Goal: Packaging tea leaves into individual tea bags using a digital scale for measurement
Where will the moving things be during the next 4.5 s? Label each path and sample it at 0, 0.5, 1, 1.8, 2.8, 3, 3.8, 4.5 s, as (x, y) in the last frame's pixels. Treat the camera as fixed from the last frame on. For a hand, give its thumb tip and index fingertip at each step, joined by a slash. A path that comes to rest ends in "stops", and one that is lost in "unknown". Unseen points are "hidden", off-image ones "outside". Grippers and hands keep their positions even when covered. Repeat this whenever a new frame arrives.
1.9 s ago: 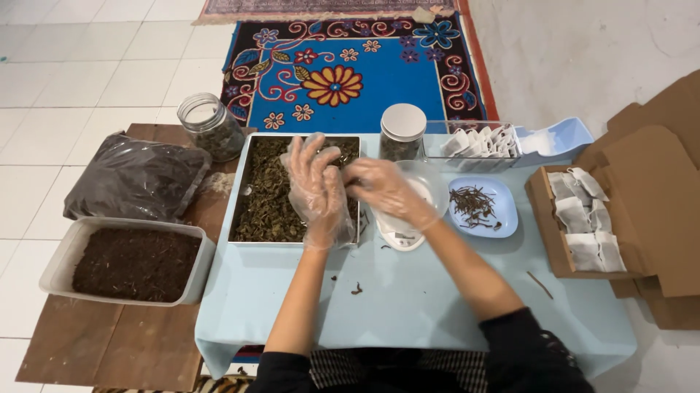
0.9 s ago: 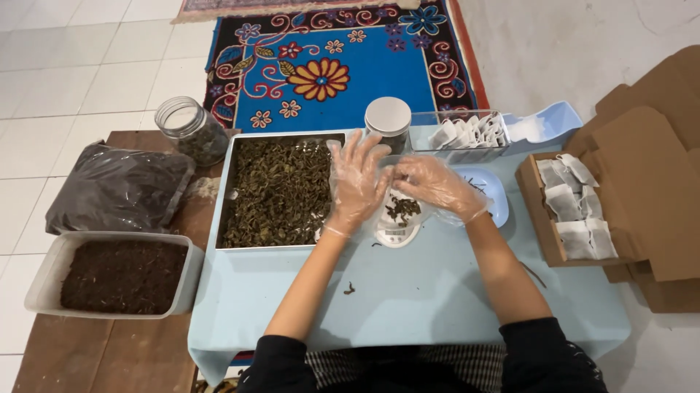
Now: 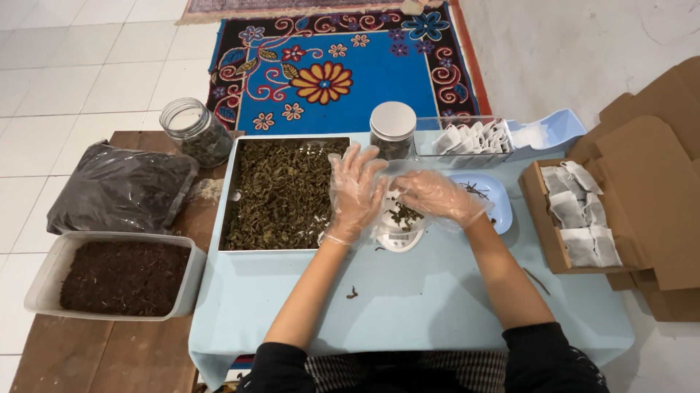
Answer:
left hand: (387, 176)/(387, 167) (388, 176)/(388, 167) (388, 178)/(388, 167) (387, 175)/(388, 165) (387, 178)/(389, 170) (386, 179)/(389, 171) (388, 175)/(392, 165) (417, 184)/(415, 167)
right hand: (402, 198)/(396, 186) (400, 196)/(392, 184) (414, 171)/(410, 169) (558, 102)/(566, 113) (547, 108)/(548, 116) (555, 114)/(557, 119) (497, 153)/(492, 150) (418, 162)/(417, 158)

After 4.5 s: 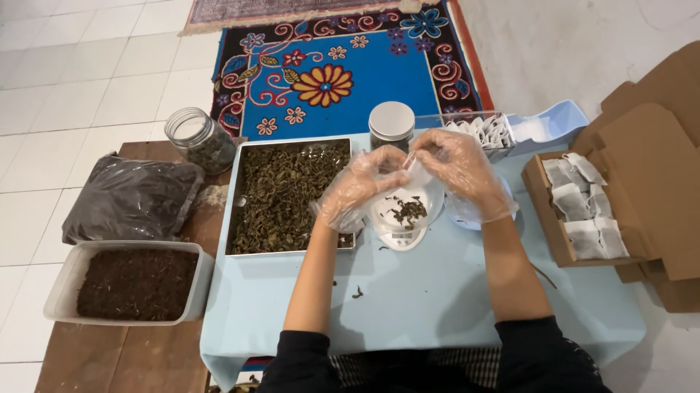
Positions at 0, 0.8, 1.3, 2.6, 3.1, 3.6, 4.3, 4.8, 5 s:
white paper tea bag: (413, 166) (419, 173) (411, 176) (401, 173) (402, 167) (399, 174) (399, 172) stops
left hand: (413, 181)/(410, 164) (402, 176)/(399, 171) (393, 178)/(390, 176) (393, 177)/(395, 163) (391, 172)/(387, 163) (399, 164)/(398, 171) (399, 168)/(396, 174) (398, 174)/(395, 166) (393, 179)/(396, 159)
right hand: (413, 159)/(411, 155) (424, 155)/(420, 150) (407, 172)/(402, 164) (406, 176)/(406, 175) (408, 173)/(413, 165) (400, 179)/(401, 173) (399, 178)/(405, 174) (391, 178)/(402, 172) (387, 178)/(395, 171)

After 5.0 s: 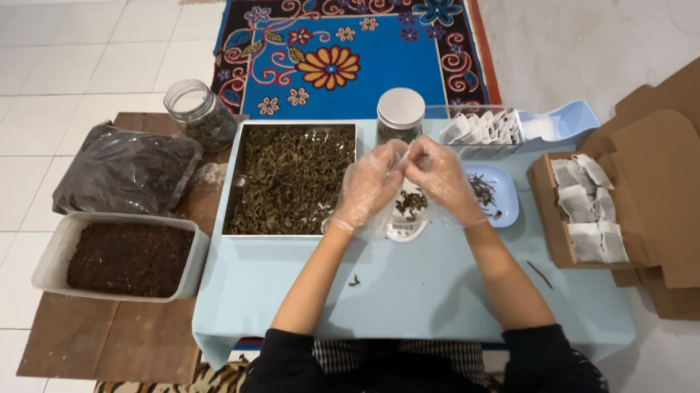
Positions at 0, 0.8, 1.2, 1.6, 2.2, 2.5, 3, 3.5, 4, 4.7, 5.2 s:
white paper tea bag: (405, 162) (399, 178) (401, 187) (400, 185) (403, 187) (404, 187) (405, 187) (401, 193) (397, 200) (395, 186) (400, 184)
left hand: (404, 170)/(408, 150) (389, 190)/(398, 176) (386, 189)/(396, 178) (390, 193)/(401, 182) (389, 190)/(401, 182) (391, 188)/(392, 183) (400, 194)/(398, 192) (399, 200)/(397, 191) (395, 216)/(412, 189) (400, 201)/(399, 177) (398, 195)/(397, 175)
right hand: (396, 169)/(405, 162) (394, 186)/(394, 195) (384, 196)/(385, 187) (394, 197)/(394, 196) (389, 198)/(394, 197) (387, 200)/(399, 200) (387, 198)/(392, 187) (385, 209)/(390, 165) (389, 213)/(403, 208) (401, 191)/(406, 194) (407, 193)/(399, 193)

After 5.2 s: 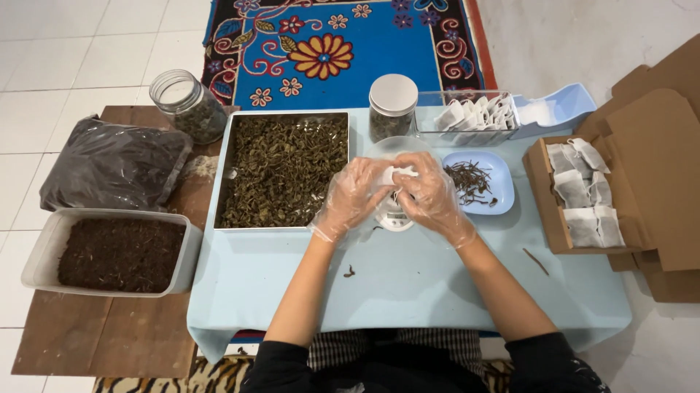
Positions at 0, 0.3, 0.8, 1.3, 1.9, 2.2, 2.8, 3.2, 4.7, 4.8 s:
white paper tea bag: (395, 174) (386, 171) (385, 170) (379, 176) (379, 177) (382, 181) (387, 174) stops
left hand: (392, 186)/(391, 165) (388, 181)/(384, 164) (385, 175)/(381, 161) (374, 168)/(379, 168) (382, 171)/(380, 171) (382, 177)/(381, 182) (391, 183)/(390, 157) (403, 193)/(389, 158) (389, 180)/(376, 163) (390, 182)/(376, 164)
right hand: (401, 183)/(393, 183) (406, 178)/(393, 174) (398, 178)/(394, 169) (387, 182)/(385, 174) (389, 185)/(385, 178) (390, 204)/(377, 193) (401, 189)/(395, 190) (386, 202)/(400, 196) (417, 172)/(420, 162) (413, 173)/(419, 169)

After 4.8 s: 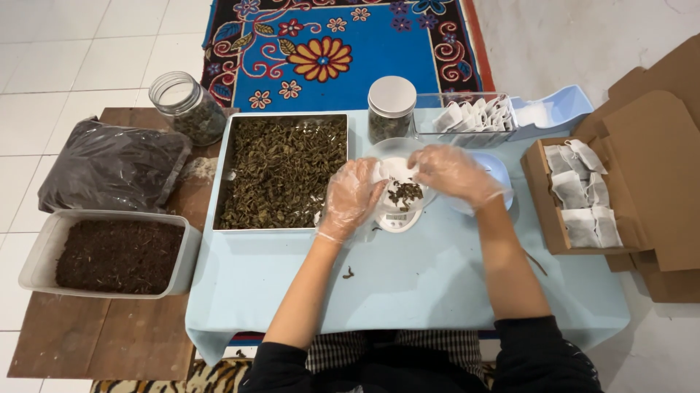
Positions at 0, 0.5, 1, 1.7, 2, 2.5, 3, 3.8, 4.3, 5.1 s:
pinch of dried tea leaves: hidden (397, 179) (401, 177) (402, 163) (393, 169) (386, 170) hidden hidden hidden hidden
left hand: (389, 182)/(375, 164) (389, 182)/(377, 166) (390, 183)/(377, 167) (391, 184)/(377, 167) (391, 185)/(378, 168) (390, 185)/(376, 168) (387, 185)/(376, 167) (387, 175)/(384, 166) (377, 167)/(377, 168) (369, 163)/(369, 167)
right hand: (411, 173)/(418, 168) (401, 193)/(404, 179) (405, 178)/(405, 178) (402, 168)/(404, 160) (395, 169)/(395, 166) (389, 171)/(384, 157) (377, 173)/(379, 168) (389, 179)/(389, 174) (394, 175)/(393, 162) (409, 172)/(409, 162)

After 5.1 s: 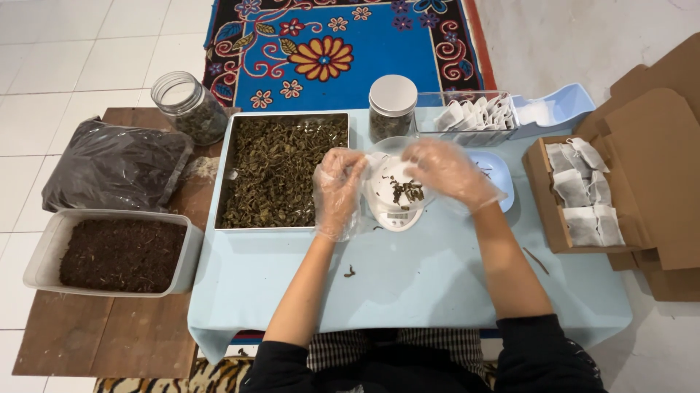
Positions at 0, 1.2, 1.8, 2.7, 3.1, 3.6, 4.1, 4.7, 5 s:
right hand: (410, 170)/(409, 160) (385, 171)/(391, 164) (384, 166)/(385, 155) (381, 177)/(382, 174) (380, 197)/(372, 186) (394, 177)/(391, 169) (392, 163)/(397, 158) (397, 187)/(393, 185) (395, 180)/(397, 183)

